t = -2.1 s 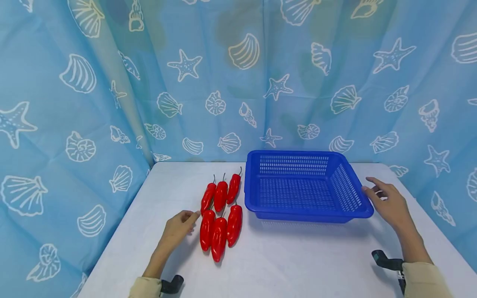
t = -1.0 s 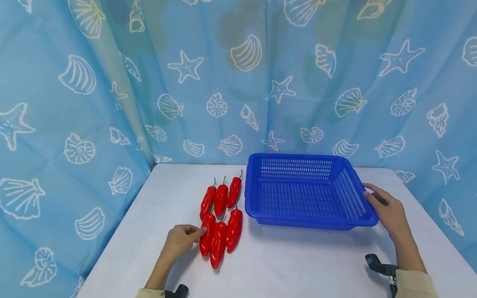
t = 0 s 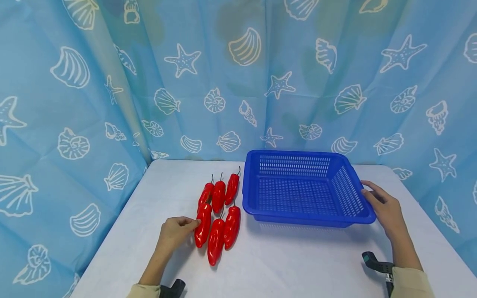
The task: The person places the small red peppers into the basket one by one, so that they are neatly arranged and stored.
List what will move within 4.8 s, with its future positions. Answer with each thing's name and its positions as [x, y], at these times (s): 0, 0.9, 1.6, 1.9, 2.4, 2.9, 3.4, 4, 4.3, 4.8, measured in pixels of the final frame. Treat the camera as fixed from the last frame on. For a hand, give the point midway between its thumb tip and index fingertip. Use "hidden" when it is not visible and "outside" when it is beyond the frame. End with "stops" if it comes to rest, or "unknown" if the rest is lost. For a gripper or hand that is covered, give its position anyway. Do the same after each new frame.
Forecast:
small red pepper: [203, 224] [212, 211] [224, 197] [232, 192] [243, 184] [254, 181] [269, 180] [284, 180] [292, 181] [305, 184]
left hand: [203, 220] [212, 207] [223, 195] [229, 190] [241, 183] [251, 179] [267, 178] [280, 178] [289, 179] [301, 181]

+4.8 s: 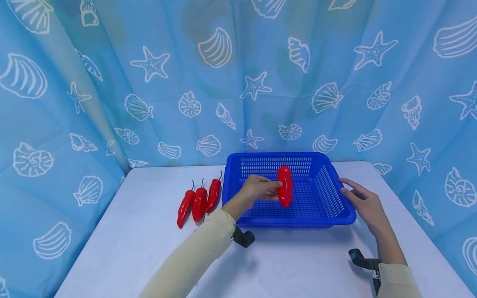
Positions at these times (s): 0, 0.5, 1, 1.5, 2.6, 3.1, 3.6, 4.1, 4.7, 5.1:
small red pepper: [285, 186] [297, 188] [302, 190] [307, 194] [310, 198] stops
left hand: [282, 184] [293, 185] [299, 187] [303, 190] [306, 196] [307, 197] [298, 188] [280, 184] [264, 183] [250, 184]

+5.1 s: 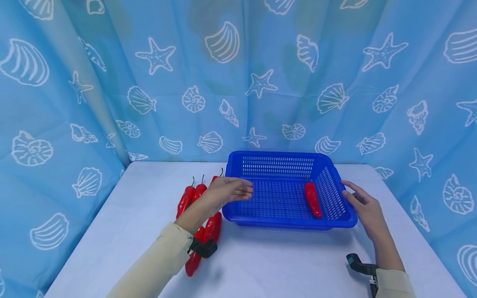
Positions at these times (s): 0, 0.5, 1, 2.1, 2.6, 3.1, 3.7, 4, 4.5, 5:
small red pepper: [195, 255] [195, 255] [195, 255] [195, 255] [195, 255] [182, 252] [182, 249] [182, 246] [185, 234] [190, 223]
left hand: [252, 182] [236, 187] [222, 194] [195, 213] [196, 224] [200, 232] [196, 230] [195, 226] [197, 212] [202, 202]

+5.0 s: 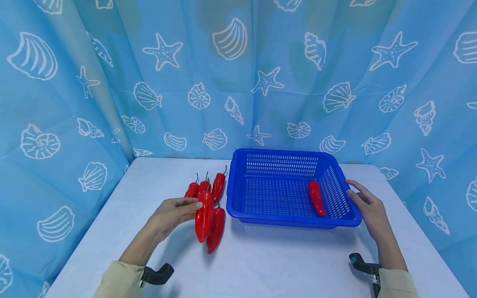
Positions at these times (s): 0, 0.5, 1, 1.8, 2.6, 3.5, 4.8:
small red pepper: [204, 216] [215, 206] [227, 196] [243, 190] [262, 184] [277, 183] [299, 187]
left hand: [206, 199] [216, 190] [227, 183] [242, 177] [261, 172] [276, 172] [297, 178]

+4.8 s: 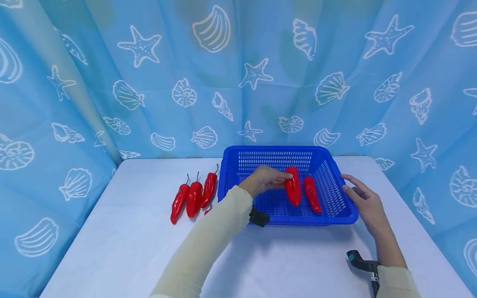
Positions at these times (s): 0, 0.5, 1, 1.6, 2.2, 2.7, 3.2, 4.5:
small red pepper: [293, 185] [293, 190] [294, 192] [296, 197] stops
left hand: [291, 176] [292, 180] [293, 182] [294, 187] [287, 189] [280, 184] [276, 184] [259, 184]

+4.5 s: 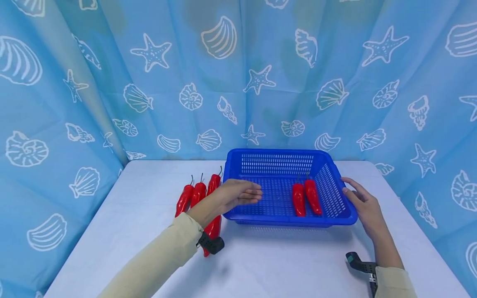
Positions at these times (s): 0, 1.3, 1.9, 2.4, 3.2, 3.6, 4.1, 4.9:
small red pepper: [212, 231] [212, 231] [212, 231] [212, 231] [212, 231] [212, 231] [205, 239] [203, 236]
left hand: [261, 185] [241, 185] [224, 187] [212, 195] [207, 215] [210, 219] stops

